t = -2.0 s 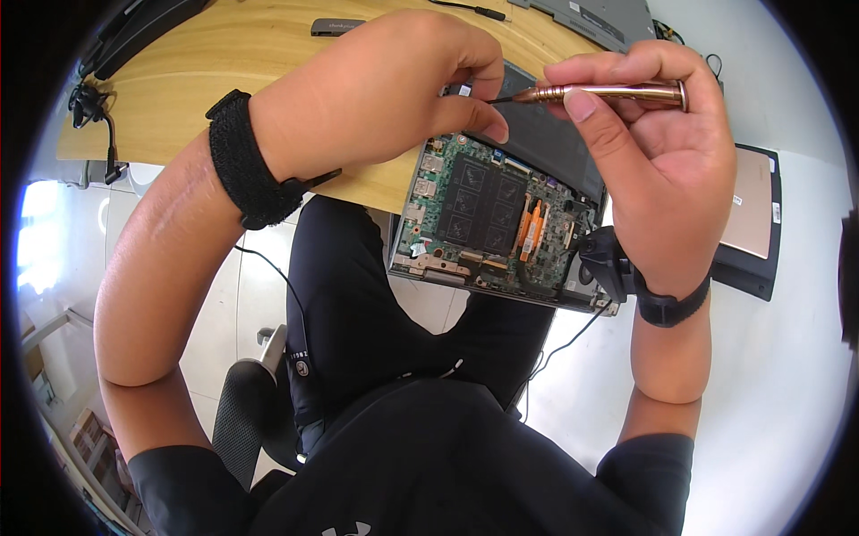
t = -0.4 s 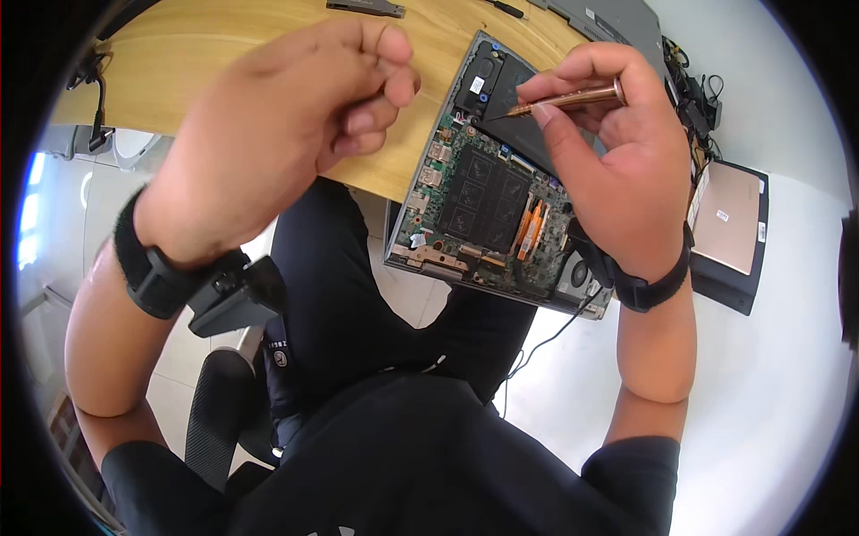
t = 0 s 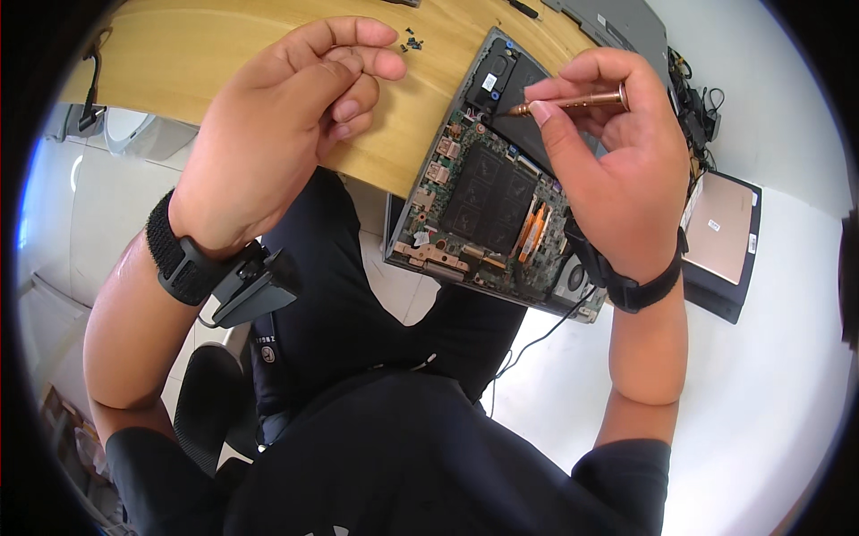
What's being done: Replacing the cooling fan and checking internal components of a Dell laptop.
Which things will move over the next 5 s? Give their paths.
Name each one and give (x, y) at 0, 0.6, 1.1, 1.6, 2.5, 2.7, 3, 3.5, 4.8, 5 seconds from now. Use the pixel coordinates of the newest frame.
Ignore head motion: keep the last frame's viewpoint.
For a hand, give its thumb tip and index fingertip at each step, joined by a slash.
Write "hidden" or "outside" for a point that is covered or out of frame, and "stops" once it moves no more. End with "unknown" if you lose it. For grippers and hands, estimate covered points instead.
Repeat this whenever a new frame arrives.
copper-colored precision screwdriver: (565, 103) (561, 114) (569, 113) (560, 107) (556, 104) (556, 105) (558, 104) (556, 104) (562, 141) (563, 137)
left hand: (354, 53)/(394, 36) (393, 20)/(427, 50) (393, 45)/(435, 70) (426, 51)/(432, 75) (447, 73)/(422, 93) (444, 82)/(420, 98) (447, 93)/(420, 99) (446, 149)/(432, 133) (451, 157)/(440, 139) (452, 155)/(438, 138)
right hand: (545, 109)/(561, 67) (558, 91)/(578, 43) (588, 82)/(583, 51) (574, 73)/(559, 46) (559, 74)/(530, 39) (558, 71)/(532, 37) (561, 70)/(537, 46) (553, 92)/(532, 59) (592, 132)/(565, 88) (592, 134)/(564, 84)

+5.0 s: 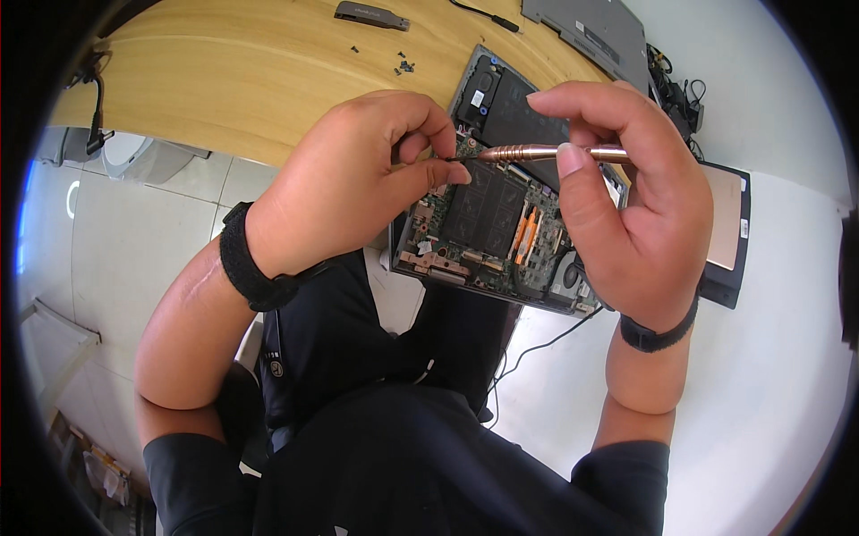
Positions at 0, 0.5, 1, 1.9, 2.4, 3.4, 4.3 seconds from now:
copper-colored precision screwdriver: (546, 153) (595, 107) (572, 58) (566, 54) (565, 52) (555, 49) (530, 156)
left hand: (448, 172)/(434, 158) (453, 182)/(441, 132) (453, 192)/(438, 153) unknown
right hand: (572, 147)/(545, 105) (619, 105)/(602, 65) (586, 53)/(570, 29) (562, 33)/(554, 17) (570, 22)/(558, 4) (566, 25)/(551, 14) (557, 152)/(525, 120)

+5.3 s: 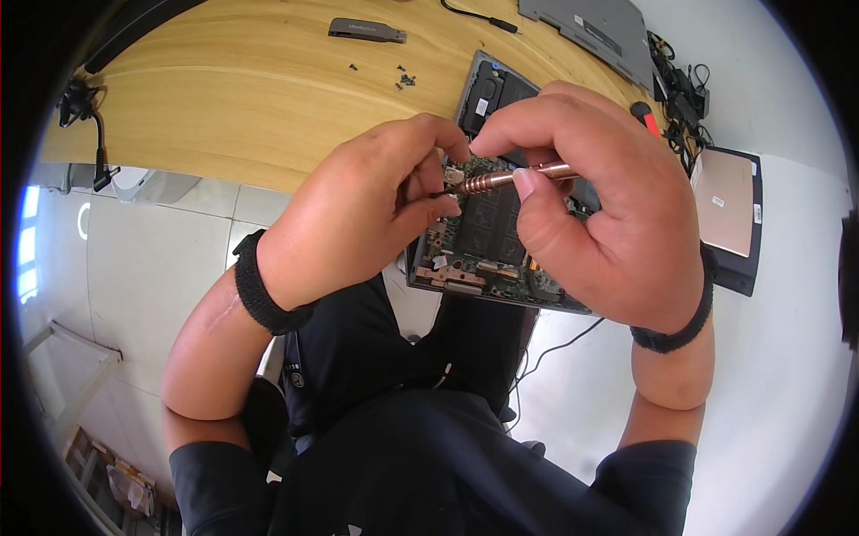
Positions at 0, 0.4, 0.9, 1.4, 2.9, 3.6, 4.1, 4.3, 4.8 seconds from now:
copper-colored precision screwdriver: (510, 177) (509, 173) (519, 169) (653, 119) (649, 148) stops
left hand: (441, 210)/(454, 159) (440, 209)/(453, 157) (444, 224)/(455, 151) (430, 214)/(438, 168) (391, 223)/(379, 177) (390, 228)/(375, 181) (393, 231)/(383, 185) (401, 231)/(389, 185) (409, 232)/(398, 185)
right hand: (541, 176)/(495, 152) (519, 173)/(484, 148) (522, 162)/(503, 136) (657, 113)/(655, 96) (654, 146)/(651, 126) (649, 147)/(644, 124) (644, 142)/(646, 128) (648, 143)/(647, 125) (648, 135)/(647, 121)

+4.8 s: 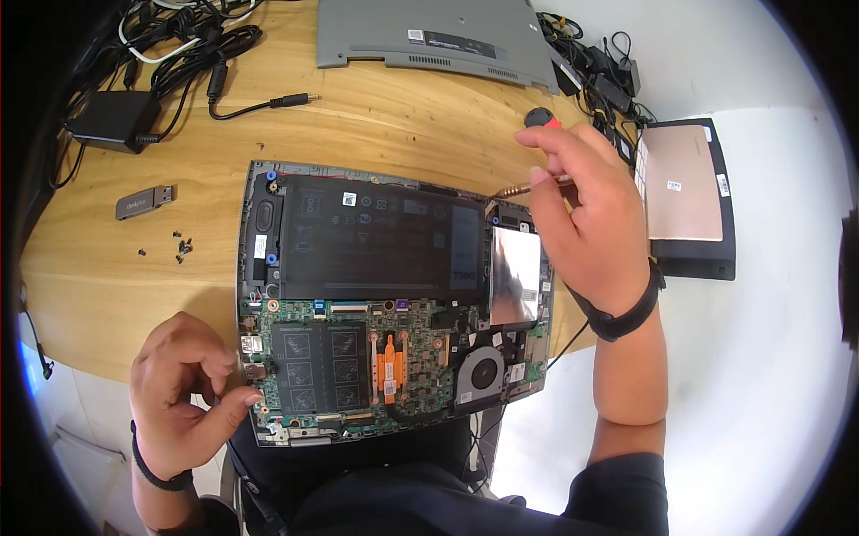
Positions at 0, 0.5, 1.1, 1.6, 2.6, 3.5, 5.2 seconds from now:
copper-colored precision screwdriver: (534, 186) (535, 187) (533, 187) (535, 184) (535, 179) (534, 177) (571, 268)
left hand: (253, 391)/(219, 358) (254, 392)/(221, 357) (256, 390)/(222, 358) (257, 392)/(226, 357) (249, 391)/(217, 355) (245, 400)/(208, 358) (422, 461)/(381, 368)
right hand: (533, 166)/(529, 144) (536, 156)/(528, 131) (530, 160)/(520, 139) (536, 164)/(524, 148) (537, 156)/(520, 142) (545, 158)/(531, 139) (575, 286)/(578, 278)

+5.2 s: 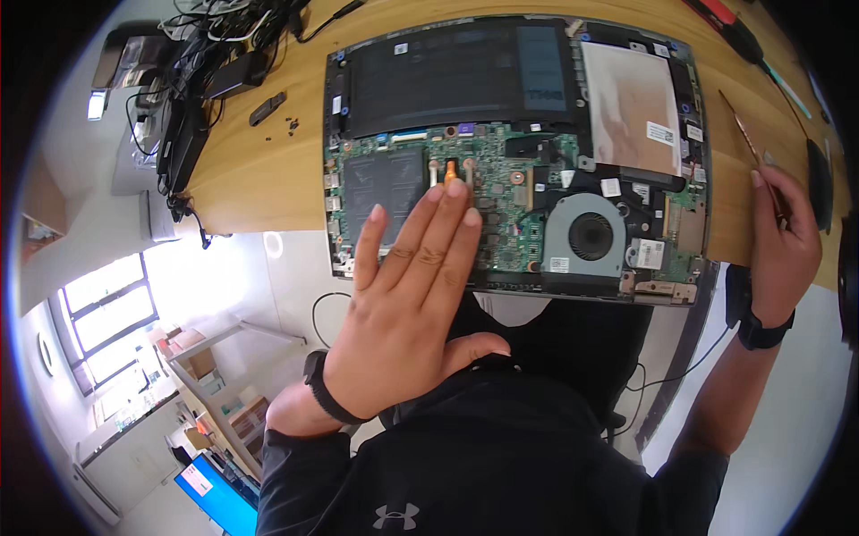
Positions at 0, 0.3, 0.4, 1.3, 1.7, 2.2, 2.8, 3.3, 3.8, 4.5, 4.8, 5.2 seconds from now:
left hand: (508, 351)/(464, 214) (508, 347)/(460, 218) (509, 345)/(463, 218) (565, 375)/(570, 277) (565, 395)/(549, 346) (580, 388)/(568, 355) outside outside outside (279, 502)/(331, 533) (260, 468)/(304, 502) (265, 466)/(309, 491)
right hand: (759, 176)/(763, 166) (756, 170)/(761, 150) (755, 169)/(760, 150) (758, 168)/(763, 153) (756, 168)/(763, 154) (761, 170)/(764, 154) (763, 164)/(769, 154) (764, 166)/(770, 160) (765, 168)/(771, 160) (773, 175)/(778, 168) (777, 176)/(782, 171) (779, 176)/(784, 173)

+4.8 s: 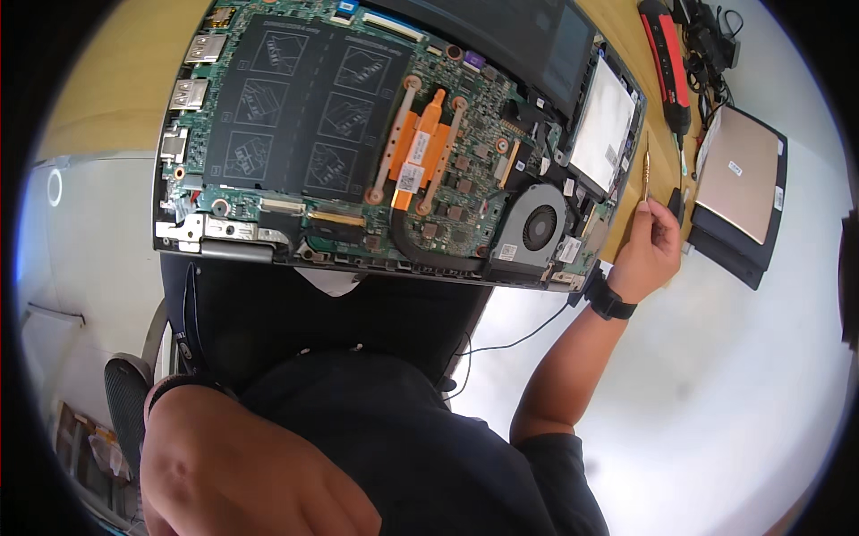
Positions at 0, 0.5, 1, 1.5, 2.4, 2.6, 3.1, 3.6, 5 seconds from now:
copper-colored precision screwdriver: (646, 177) (648, 178) (659, 180) (641, 305) (567, 279) (567, 283) (563, 294) (551, 286) (537, 273)
right hand: (643, 203)/(648, 201) (643, 203)/(648, 202) (671, 217)/(681, 212) (674, 329)/(714, 306) (588, 289)/(631, 296) (559, 302)/(619, 298) (541, 323)/(610, 312) (573, 305)/(591, 316) (537, 289)/(552, 283)

